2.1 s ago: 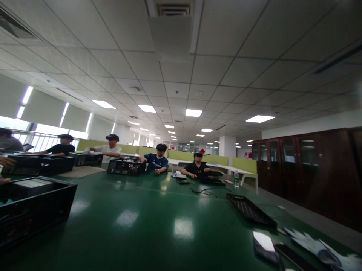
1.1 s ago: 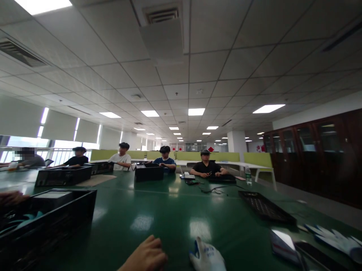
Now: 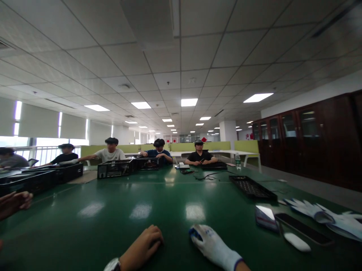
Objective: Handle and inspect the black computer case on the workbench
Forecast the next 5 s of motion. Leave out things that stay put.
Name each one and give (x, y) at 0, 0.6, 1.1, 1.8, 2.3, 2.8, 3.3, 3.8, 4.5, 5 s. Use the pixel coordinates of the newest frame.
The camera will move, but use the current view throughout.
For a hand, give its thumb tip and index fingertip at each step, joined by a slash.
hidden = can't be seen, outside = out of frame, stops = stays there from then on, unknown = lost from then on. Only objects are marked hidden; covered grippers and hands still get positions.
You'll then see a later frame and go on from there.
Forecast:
black open computer case with drive cage: (145, 163) (145, 163) (145, 163) (145, 163) (145, 163) (145, 163) (152, 184) (147, 186) (126, 221) (104, 205)
left hand: (159, 243)/(163, 247) (159, 243)/(163, 246) (157, 245)/(166, 227) (161, 241)/(167, 235) (162, 243)/(167, 239) (152, 201)/(152, 200) (147, 180)/(145, 177) (147, 182)/(145, 179) (157, 251)/(150, 238) (164, 208)/(161, 216)
right hand: (203, 249)/(189, 240) (201, 249)/(190, 240) (202, 249)/(190, 241) (204, 251)/(190, 242) (205, 252)/(190, 242) (193, 244)/(190, 236) (192, 240)/(190, 233) (193, 236)/(188, 228) (210, 230)/(202, 228) unknown

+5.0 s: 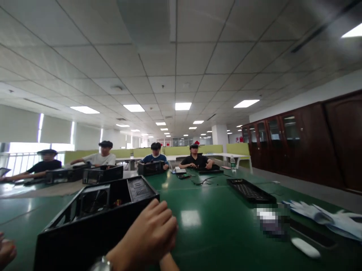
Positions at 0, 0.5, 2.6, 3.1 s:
black open computer case with drive cage: (99, 222) (98, 209) stops
black open computer case: (151, 168) (151, 168) (156, 183) (196, 266)
left hand: (174, 222)/(170, 231) outside (155, 184)/(155, 182) (204, 230)/(209, 224)

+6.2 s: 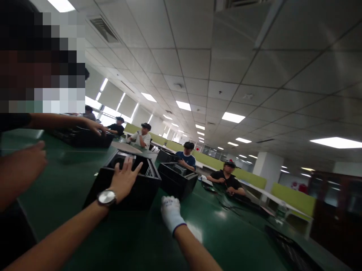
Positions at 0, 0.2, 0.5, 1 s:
black open computer case: (126, 183) (122, 169) stops
black open computer case: (177, 180) (169, 177) (169, 180) (173, 202)
left hand: (133, 176)/(142, 166) (149, 206)/(160, 195) (147, 225)/(157, 215) (169, 240)/(186, 234)
right hand: (158, 207)/(159, 200) (165, 182)/(168, 171) (171, 180)/(175, 176) (189, 205)/(187, 200)

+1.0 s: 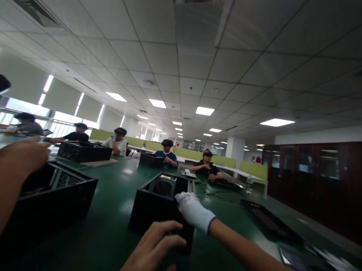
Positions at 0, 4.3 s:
black open computer case: (164, 207) (90, 193)
left hand: (166, 258)/(184, 243) (115, 184)/(119, 175)
right hand: (181, 205)/(178, 199) (186, 258)/(185, 252)

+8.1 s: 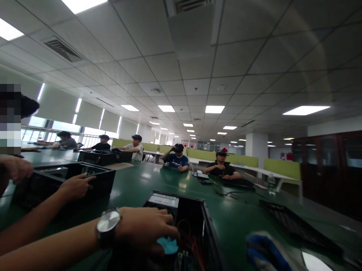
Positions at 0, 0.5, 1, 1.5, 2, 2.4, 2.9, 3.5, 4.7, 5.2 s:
black computer case with blue fan: (173, 233) (118, 244) (42, 260) (118, 201) (79, 204) stops

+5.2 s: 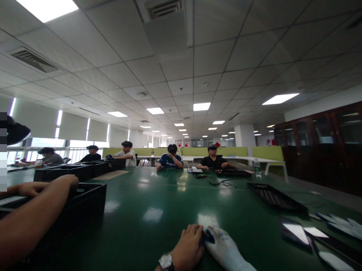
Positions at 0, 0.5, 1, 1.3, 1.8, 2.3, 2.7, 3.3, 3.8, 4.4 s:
left hand: (202, 250)/(204, 226) (202, 251)/(206, 221) (203, 251)/(207, 224) (204, 252)/(208, 227) (201, 252)/(204, 221) (202, 254)/(205, 223) (202, 251)/(205, 225) (202, 250)/(206, 234) (203, 250)/(205, 243) (202, 251)/(205, 248)

